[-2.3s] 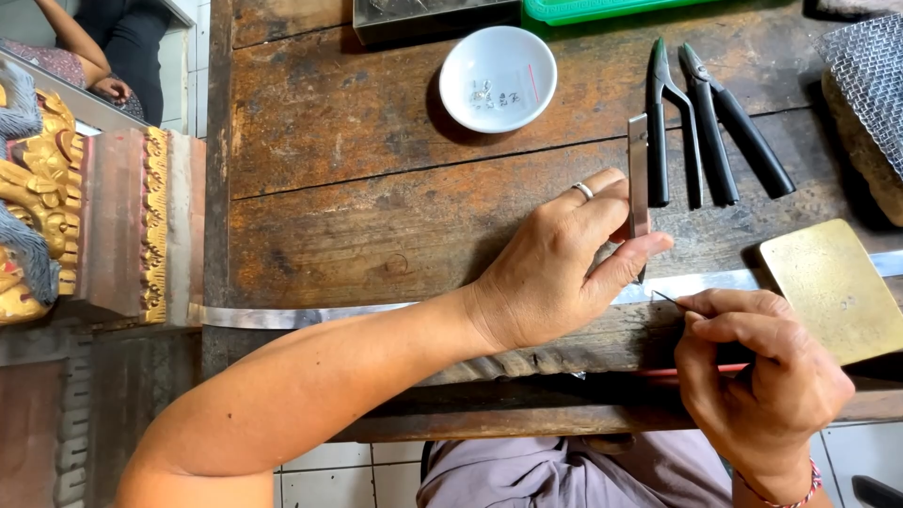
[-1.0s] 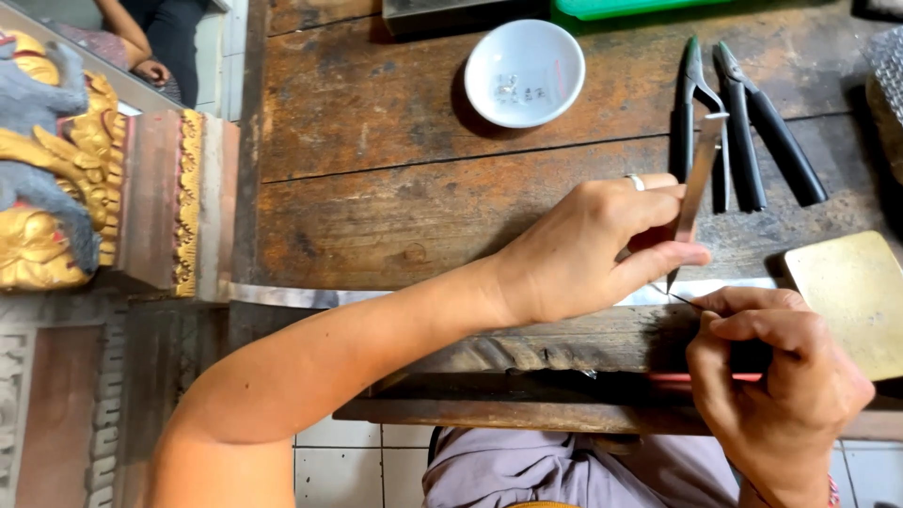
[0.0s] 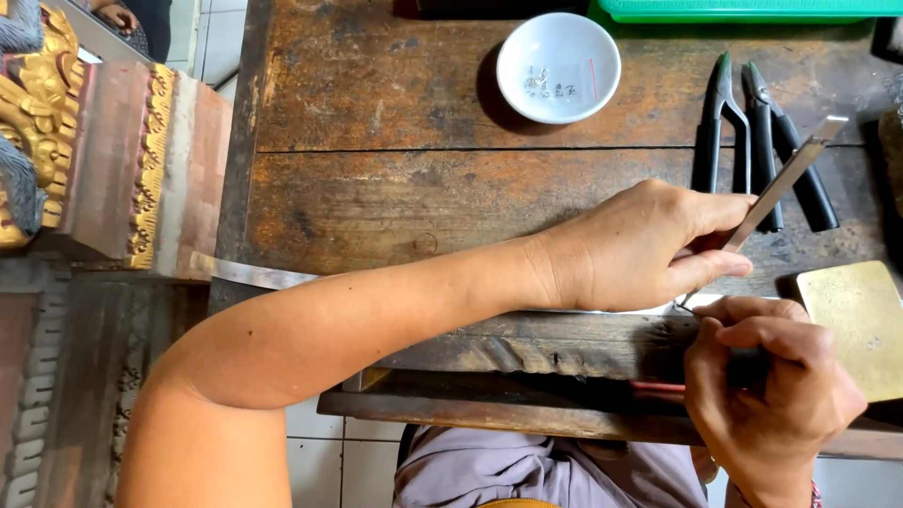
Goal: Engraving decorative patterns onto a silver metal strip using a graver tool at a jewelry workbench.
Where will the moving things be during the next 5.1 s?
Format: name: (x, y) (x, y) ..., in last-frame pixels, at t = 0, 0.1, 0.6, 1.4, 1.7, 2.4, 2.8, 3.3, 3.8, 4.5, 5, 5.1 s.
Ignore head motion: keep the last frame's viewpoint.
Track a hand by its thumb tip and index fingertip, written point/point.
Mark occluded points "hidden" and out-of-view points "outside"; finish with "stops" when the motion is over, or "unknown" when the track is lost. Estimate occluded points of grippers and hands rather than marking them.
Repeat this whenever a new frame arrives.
long steel tweezers: (765, 209) (766, 210) (788, 224) (787, 225) (787, 225) (809, 259) (807, 315) (816, 335) (817, 313) (804, 272) (787, 247) (783, 242)
left hand: (747, 271)/(715, 253) (747, 272)/(721, 253) (753, 280)/(751, 254) (753, 281)/(753, 254) (755, 281)/(751, 257) (760, 300)/(785, 268) (759, 323)/(755, 297) (738, 314)/(747, 303) (761, 323)/(765, 298) (756, 311)/(767, 284) (752, 295)/(792, 260) (747, 292)/(778, 258)
right hand: (702, 328)/(742, 334) (701, 326)/(738, 332) (704, 322)/(737, 331) (700, 326)/(736, 334) (703, 329)/(739, 336) (720, 329)/(760, 338) (731, 319)/(763, 301) (721, 320)/(762, 303) (730, 319)/(764, 310) (736, 333)/(774, 345) (719, 338)/(762, 346) (719, 336)/(763, 340)

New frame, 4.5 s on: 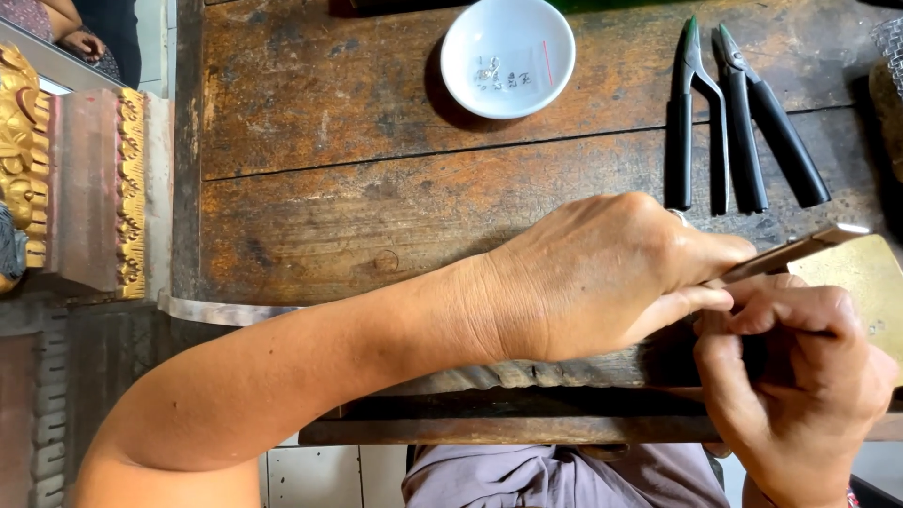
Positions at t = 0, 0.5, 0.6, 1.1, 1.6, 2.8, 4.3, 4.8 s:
long steel tweezers: (773, 261) (752, 235) (748, 228) (740, 208) (747, 216) (673, 181) (647, 171) (667, 208)
thin pointed graver: hidden (687, 320) (686, 318) (675, 313) (678, 317) (703, 340) (718, 326) (691, 327)
left hand: (724, 308)/(735, 275) (717, 292)/(759, 248) (712, 287)/(746, 246) (716, 275)/(685, 255) (717, 280)/(703, 252) (690, 250)/(653, 235) (677, 242)/(643, 235) (689, 276)/(653, 256)
right hand: (717, 322)/(757, 333) (698, 330)/(742, 337) (697, 328)/(742, 331) (680, 325)/(719, 334) (685, 329)/(722, 332) (698, 327)/(750, 353) (722, 332)/(770, 357) (695, 326)/(742, 346)

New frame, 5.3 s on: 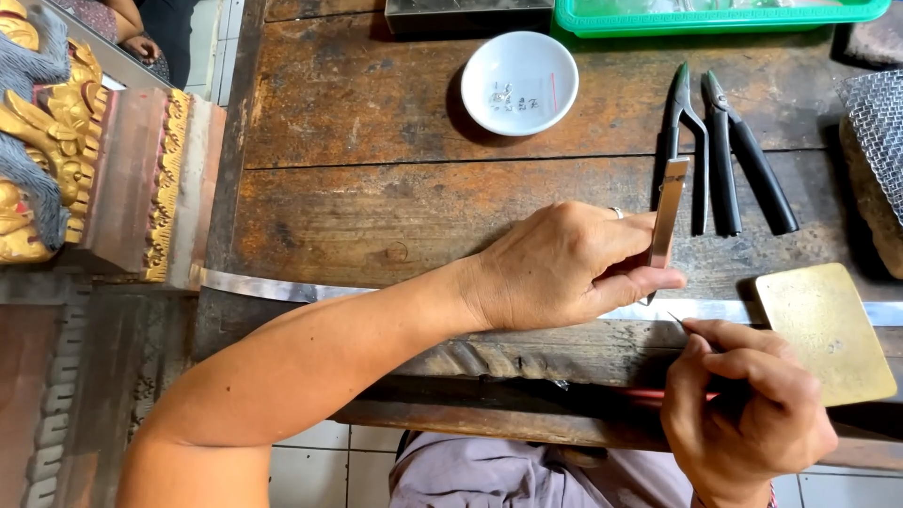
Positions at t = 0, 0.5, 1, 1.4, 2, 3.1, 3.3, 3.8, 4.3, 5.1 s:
long steel tweezers: (665, 229) (656, 220) (661, 224) (660, 231) (674, 238) (740, 242) (745, 245) (739, 245) (735, 249) (745, 280)
thin pointed graver: (689, 332) (676, 334) (676, 334) (676, 336) (676, 334) (674, 335) (674, 337) (670, 337) (674, 340) (690, 332)
left hand: (677, 288)/(627, 274) (674, 282)/(646, 270) (677, 284)/(647, 271) (675, 290)/(647, 272) (681, 301)/(642, 284) (710, 299)/(701, 275) (709, 301)/(734, 261) (703, 302)/(721, 264) (701, 303)/(730, 258) (703, 323)/(733, 273)
right hand: (691, 341)/(735, 357) (677, 339)/(714, 353) (676, 342)/(712, 355) (676, 344)/(711, 360) (675, 341)/(711, 356) (673, 345)/(705, 364) (675, 345)/(708, 365) (671, 345)/(703, 366) (677, 350)/(713, 369) (696, 346)/(732, 359)

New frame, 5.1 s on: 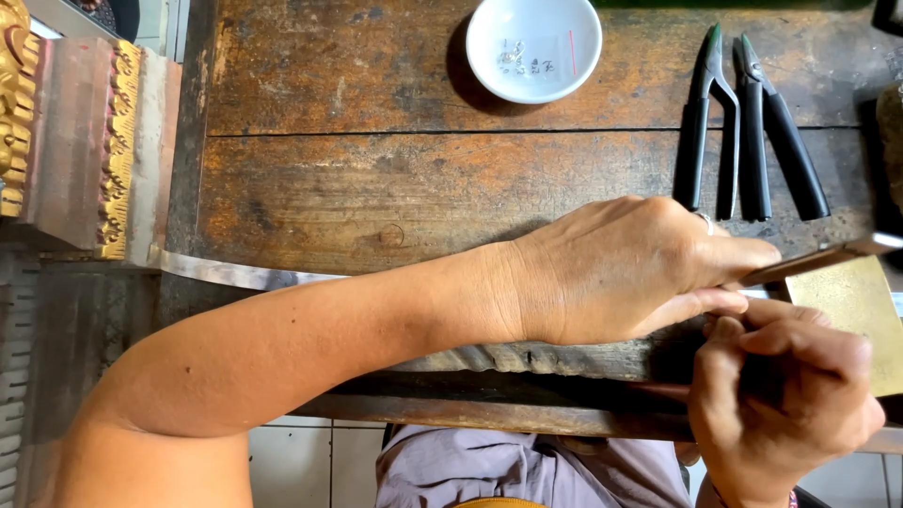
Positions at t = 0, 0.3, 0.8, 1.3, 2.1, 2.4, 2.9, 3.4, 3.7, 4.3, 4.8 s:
long steel tweezers: (797, 265) (790, 329) (806, 346) (806, 332) (796, 317) (800, 314) (807, 314) (718, 192) (691, 170) (705, 186) (705, 184)
thin pointed graver: (714, 317) hidden hidden hidden hidden hidden hidden (724, 339) (696, 340) (739, 326) (723, 325)
left hand: (745, 314)/(782, 257) (726, 313)/(783, 294) (721, 313)/(776, 304) (728, 316)/(797, 302) (754, 324)/(771, 300) (754, 323)/(767, 296) (767, 327)/(768, 299) (726, 268)/(693, 250) (720, 244)/(688, 242) (722, 258)/(684, 245) (719, 257)/(683, 244)
right hand: (720, 333)/(761, 348) (729, 312)/(775, 311) (728, 308)/(774, 304) (734, 323)/(773, 324) (732, 335)/(773, 344) (731, 341)/(765, 356) (726, 338)/(761, 354) (728, 340)/(780, 364) (698, 328)/(736, 364) (741, 336)/(790, 360) (721, 330)/(761, 355)

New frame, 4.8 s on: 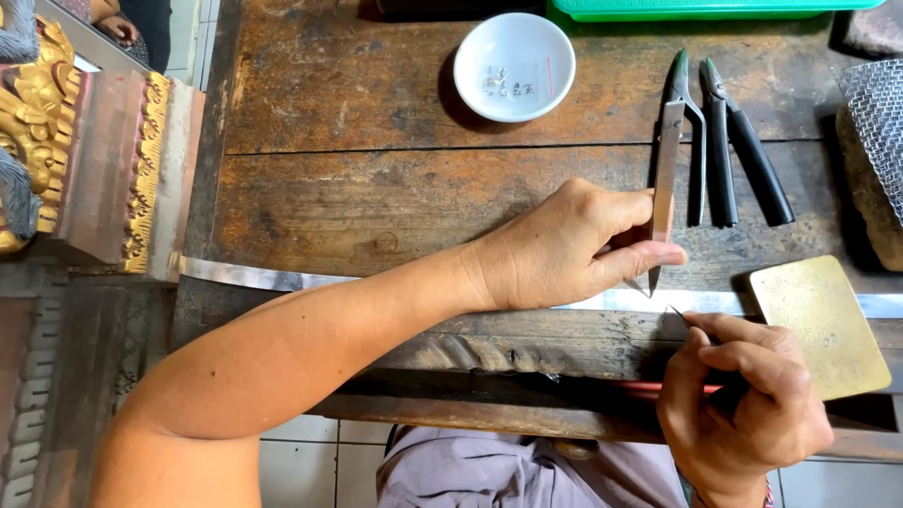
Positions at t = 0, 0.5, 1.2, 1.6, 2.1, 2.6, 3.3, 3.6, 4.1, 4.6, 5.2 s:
long steel tweezers: (665, 195) (666, 194) (674, 212) (681, 204) (583, 91) (644, 162) (674, 197) (662, 208) (659, 205) (664, 202) (695, 227)
thin pointed graver: (690, 325) (689, 324) (684, 326) (687, 328) (700, 319) (701, 325) (714, 324) stops
left hand: (679, 259)/(649, 249) (682, 260)/(648, 249) (694, 268)/(668, 260) (696, 267)/(666, 255) (623, 140)/(618, 151) (646, 229)/(613, 236) (653, 262)/(606, 257) (648, 269)/(600, 263) (648, 269)/(600, 261) (676, 274)/(620, 263) (715, 291)/(682, 271)
right hand: (689, 330)/(723, 350) (688, 330)/(718, 352) (686, 334)/(716, 353) (690, 339)/(716, 365) (703, 347)/(717, 366) (707, 347)/(721, 372) (713, 334)/(745, 355) (710, 336)/(742, 356) stops

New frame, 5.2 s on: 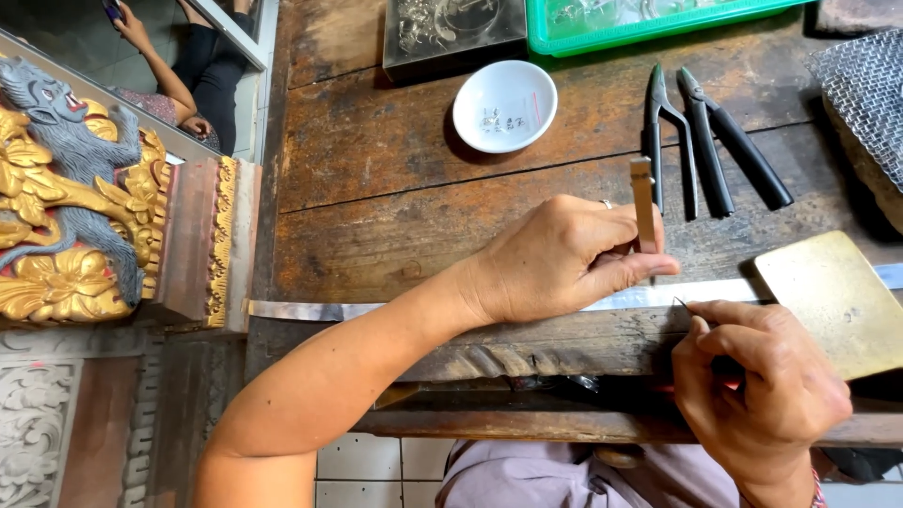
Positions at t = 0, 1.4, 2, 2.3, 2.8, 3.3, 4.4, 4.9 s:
long steel tweezers: (646, 219) (669, 214) (696, 208) (704, 207) (719, 214) (717, 217) (720, 239) (704, 266)
left hand: (671, 273)/(645, 260) (682, 273)/(649, 263) (697, 264)/(668, 254) (700, 265)/(677, 253) (706, 271)/(685, 259) (701, 272)/(687, 258) (693, 283)/(724, 245) (694, 297)/(708, 258)
right hand: (689, 323)/(716, 331) (687, 327)/(714, 343) (684, 321)/(722, 332) (684, 321)/(711, 335) (685, 323)/(712, 335) (687, 326)/(717, 338) (699, 325)/(732, 340) (715, 319)/(747, 322)

